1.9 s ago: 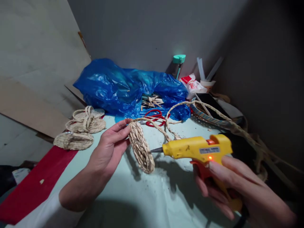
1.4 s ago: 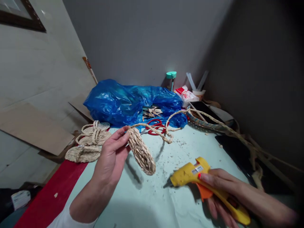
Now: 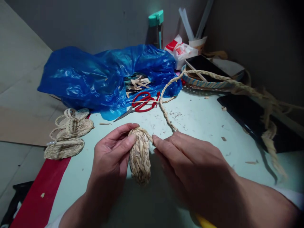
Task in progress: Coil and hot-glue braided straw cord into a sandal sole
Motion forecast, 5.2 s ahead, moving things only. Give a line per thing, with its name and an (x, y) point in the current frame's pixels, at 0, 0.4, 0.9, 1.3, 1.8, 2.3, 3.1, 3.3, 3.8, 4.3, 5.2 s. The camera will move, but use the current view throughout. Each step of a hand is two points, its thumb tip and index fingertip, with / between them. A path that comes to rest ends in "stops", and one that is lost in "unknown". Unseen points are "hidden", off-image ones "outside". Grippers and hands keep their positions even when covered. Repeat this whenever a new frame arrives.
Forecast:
coiled straw sandal sole: (140, 156) (138, 154) (136, 153) (136, 153) (138, 153) (137, 149) (133, 136) (131, 140) (150, 144) (157, 141) (156, 138)
long braided straw cord: (183, 73) (184, 76) (183, 77) (182, 76) (183, 75) (187, 68) (203, 58) (197, 62) (193, 63) (192, 61) (183, 63)
left hand: (140, 133)/(136, 125) (137, 132)/(133, 123) (133, 128)/(131, 121) (133, 128)/(130, 122) (133, 127)/(129, 120) (134, 124)/(125, 118) (109, 124)/(101, 117) (107, 131)/(100, 122) (138, 155)/(134, 118) (143, 146)/(148, 117) (137, 141)/(141, 122)
right hand: (164, 151)/(153, 149) (158, 155)/(145, 138) (160, 164)/(143, 137) (156, 170)/(142, 136) (156, 165)/(144, 133) (142, 170)/(142, 130) (151, 153)/(131, 110) (153, 151)/(128, 112) (166, 157)/(137, 117) (168, 155)/(147, 114) (164, 152)/(158, 125)

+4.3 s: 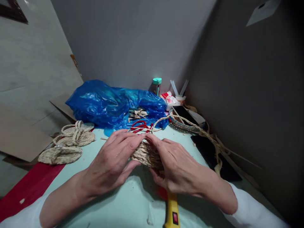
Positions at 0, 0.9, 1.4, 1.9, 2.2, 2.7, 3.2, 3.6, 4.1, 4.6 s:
coiled straw sandal sole: (148, 154) (147, 152) (146, 152) (146, 152) (145, 154) (150, 150) (150, 146) (143, 151) (143, 156) (144, 160)
long braided straw cord: (170, 116) (167, 115) (166, 114) (165, 115) (164, 116) (165, 115) (168, 113) (165, 115) stops
left hand: (139, 157)/(146, 137) (134, 155)/(140, 141) (125, 144)/(123, 132) (123, 135)/(121, 142) (128, 138)/(124, 145) (129, 137)/(121, 151) (129, 142)/(134, 133) (137, 146)/(136, 143) (140, 150)/(140, 151) (142, 153)/(142, 153)
right hand: (153, 167)/(145, 136) (151, 164)/(150, 143) (152, 162)/(150, 144) (162, 160)/(152, 150) (159, 161)/(151, 151) (154, 161)/(155, 140) (153, 159)/(156, 137) (147, 165)/(148, 145) (156, 162)/(144, 147) (156, 164)/(143, 152)

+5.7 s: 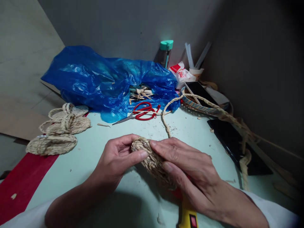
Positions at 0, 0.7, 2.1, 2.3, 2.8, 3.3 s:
coiled straw sandal sole: (152, 161) (153, 161) (121, 140) (138, 162) (165, 144) (173, 136)
long braided straw cord: (184, 95) (186, 97) (212, 78) (209, 71) (208, 71) (215, 68)
left hand: (155, 151)/(151, 149) (155, 154)/(151, 147) (107, 142)/(116, 144) (111, 172)/(131, 178) (132, 153)/(159, 155) (133, 133)/(130, 126)
right hand: (167, 164)/(148, 148) (168, 167)/(147, 149) (198, 129)/(190, 121) (182, 127)/(170, 131) (183, 131)/(178, 122) (189, 121)/(187, 118)

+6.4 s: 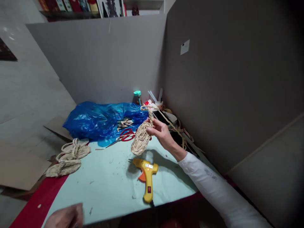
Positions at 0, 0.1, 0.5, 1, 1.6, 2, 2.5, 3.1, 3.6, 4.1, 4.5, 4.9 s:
coiled straw sandal sole: (142, 137) (140, 139) (121, 142) (118, 153) (121, 159) (122, 162) (120, 155) (121, 149) (122, 151) (118, 144) (117, 141) (108, 140)
long braided straw cord: (151, 106) (147, 108) (128, 110) (126, 124) (134, 119) (145, 110) (121, 91) (105, 115) (114, 114) (113, 111) (113, 111) (106, 111)
right hand: (147, 125)/(144, 122) (145, 126)/(141, 124) (124, 131)/(125, 125) (121, 120)/(123, 124) (127, 118)/(133, 109) (145, 101)/(147, 99) (119, 92)/(110, 92) (131, 136)/(129, 137) (129, 142)/(124, 133) (123, 134)/(125, 133) (125, 130)/(127, 132) (125, 137)/(119, 129)

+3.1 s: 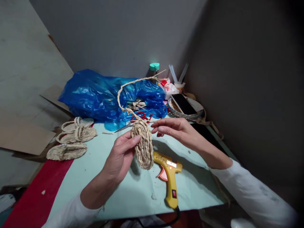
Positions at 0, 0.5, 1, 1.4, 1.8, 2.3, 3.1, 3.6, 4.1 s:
coiled straw sandal sole: (143, 145) (146, 150) (141, 140) (139, 134) (127, 133) (130, 136) (147, 155) (154, 161) (152, 160)
long braided straw cord: (120, 92) (135, 93) (134, 88) (132, 88) (124, 86) (133, 91) (139, 101) (144, 104) hidden
left hand: (143, 135)/(146, 130) (151, 140)/(156, 134) (133, 123)/(146, 129) (139, 134)/(133, 126) (124, 131)/(121, 123) (125, 133)/(124, 124) (140, 147)/(138, 142) (149, 156)/(148, 133) (145, 155)/(150, 142)
right hand: (158, 128)/(152, 128) (155, 137)/(147, 123) (149, 126)/(150, 125) (151, 120)/(152, 122) (152, 131)/(147, 120) (153, 119)/(146, 119) (154, 117)/(162, 128) (151, 122)/(163, 132) unknown

